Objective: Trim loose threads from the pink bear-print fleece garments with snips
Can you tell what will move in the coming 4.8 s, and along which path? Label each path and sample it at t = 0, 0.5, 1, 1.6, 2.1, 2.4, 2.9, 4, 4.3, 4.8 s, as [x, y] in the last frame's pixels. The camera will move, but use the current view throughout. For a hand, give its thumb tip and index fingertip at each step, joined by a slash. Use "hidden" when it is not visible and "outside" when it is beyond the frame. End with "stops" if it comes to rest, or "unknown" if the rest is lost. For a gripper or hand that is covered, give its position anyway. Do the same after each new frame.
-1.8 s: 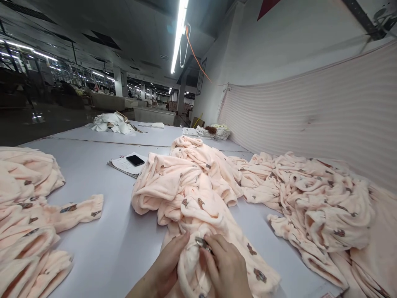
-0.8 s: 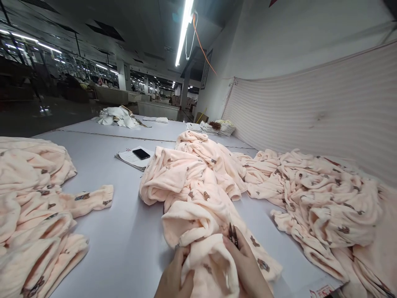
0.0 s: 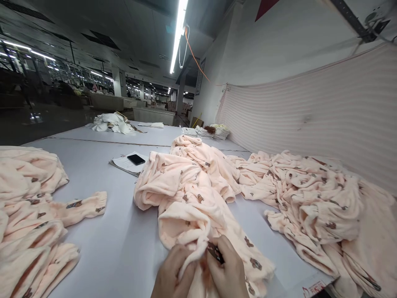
black thread snips: [215, 252] [204, 249] [205, 265] outside [239, 275] [234, 288] [223, 262] [219, 266] outside [226, 275]
bundle of pink bear-print fleece garments: [195, 209] [196, 209] [199, 214] [201, 221] stops
left hand: [194, 258]/[197, 257] [191, 239]/[206, 242] [195, 241]/[209, 239] [196, 219]/[200, 212] [202, 297]/[199, 297] [189, 293]/[191, 296] [199, 266]/[210, 278] [204, 253]/[215, 254] [206, 228]/[212, 223] [203, 296]/[197, 281]
right hand: [211, 252]/[206, 250] [211, 258]/[205, 250] [213, 269]/[207, 253] outside [229, 273]/[225, 263] [231, 291]/[226, 280] [224, 267]/[220, 262] [225, 273]/[218, 264] outside [218, 274]/[214, 275]

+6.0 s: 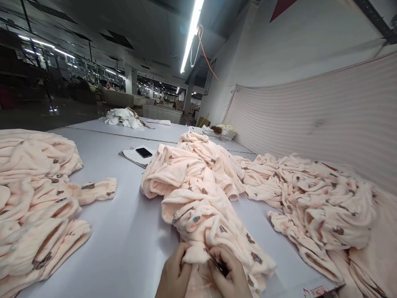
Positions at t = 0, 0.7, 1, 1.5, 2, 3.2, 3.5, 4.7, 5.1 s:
black thread snips: [218, 265] [211, 263] [218, 253] [209, 260] [234, 253] [208, 250] [212, 253] hidden [205, 285]
left hand: [193, 259]/[194, 260] [192, 266]/[195, 254] [195, 243]/[201, 253] [199, 244]/[205, 253] [206, 227]/[212, 227] [191, 252]/[192, 245] [196, 248]/[198, 242] [203, 223]/[207, 222] [200, 228]/[205, 224]
right hand: [212, 265]/[209, 264] [216, 265]/[208, 252] [214, 255]/[211, 246] [212, 263]/[207, 252] [226, 252]/[221, 243] [209, 254]/[206, 246] [218, 254]/[210, 242] unknown

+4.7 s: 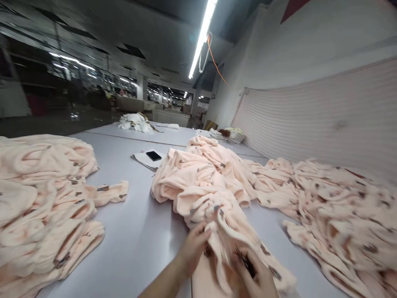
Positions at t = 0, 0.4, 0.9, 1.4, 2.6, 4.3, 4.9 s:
black thread snips: hidden outside [244, 274] [233, 271] [217, 259] [208, 243] [199, 236]
bundle of pink bear-print fleece garments: [208, 207] [211, 210] [211, 210] [210, 209] [205, 209] [173, 201] [164, 198]
left hand: [215, 233]/[220, 231] [212, 237]/[217, 234] [215, 266]/[215, 264] [208, 266]/[208, 260] [204, 239]/[215, 239] [187, 257]/[184, 239] [168, 236]/[176, 243]

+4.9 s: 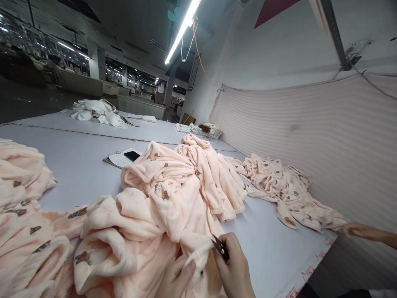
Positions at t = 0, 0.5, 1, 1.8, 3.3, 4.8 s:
black thread snips: [220, 248] [217, 253] [214, 266] [218, 285] [213, 254] [239, 251]
bundle of pink bear-print fleece garments: [175, 214] [180, 215] [184, 220] [184, 217] [184, 211] [194, 215]
right hand: [219, 250]/[217, 252] [213, 253]/[207, 254] [216, 268]/[212, 261] outside/[210, 283] [215, 256]/[210, 253] [233, 249]/[231, 255]

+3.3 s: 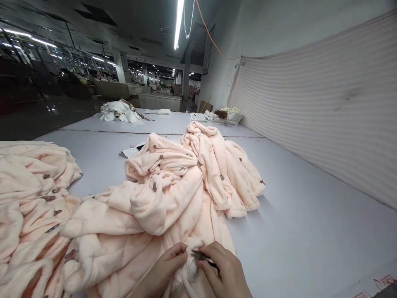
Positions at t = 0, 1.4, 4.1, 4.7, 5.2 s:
black thread snips: [203, 258] [237, 260] [256, 242] [257, 262] [257, 251]
bundle of pink bear-print fleece garments: [175, 207] [183, 212] [197, 211] [200, 213] [201, 215]
left hand: [190, 252]/[193, 256] [178, 254]/[176, 261] [234, 261]/[234, 246] [230, 258]/[238, 247] [247, 253]/[245, 268]
right hand: [204, 261]/[200, 256] [229, 257]/[228, 262] [247, 237]/[245, 246] [260, 268]/[252, 255] [253, 251]/[252, 250]

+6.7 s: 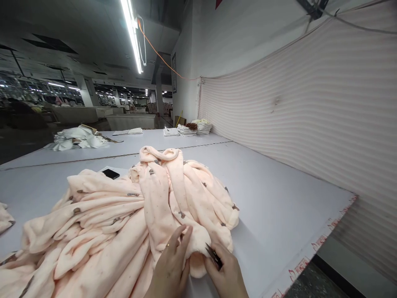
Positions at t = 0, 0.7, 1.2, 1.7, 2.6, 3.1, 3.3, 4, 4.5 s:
black thread snips: [214, 257] [210, 256] [208, 259] [231, 250] [232, 247] [223, 257] [227, 252] [224, 252] [238, 213]
bundle of pink bear-print fleece garments: [151, 227] [152, 228] [151, 228] [152, 227] [159, 223] [159, 224] [159, 223] [161, 220] [160, 212]
left hand: [186, 257]/[196, 237] [190, 252]/[193, 255] [184, 253]/[192, 246] [169, 274]/[171, 271] [199, 261]/[198, 245] [199, 261]/[202, 248] [201, 261]/[205, 247] [207, 238]/[213, 247] [213, 242]/[214, 235]
right hand: [210, 257]/[204, 249] [202, 256]/[197, 251] [200, 259]/[197, 246] [218, 252]/[216, 240] [228, 244]/[228, 244] [223, 256]/[216, 251] [224, 259]/[221, 246] [220, 250]/[215, 243] [238, 217]/[234, 212]

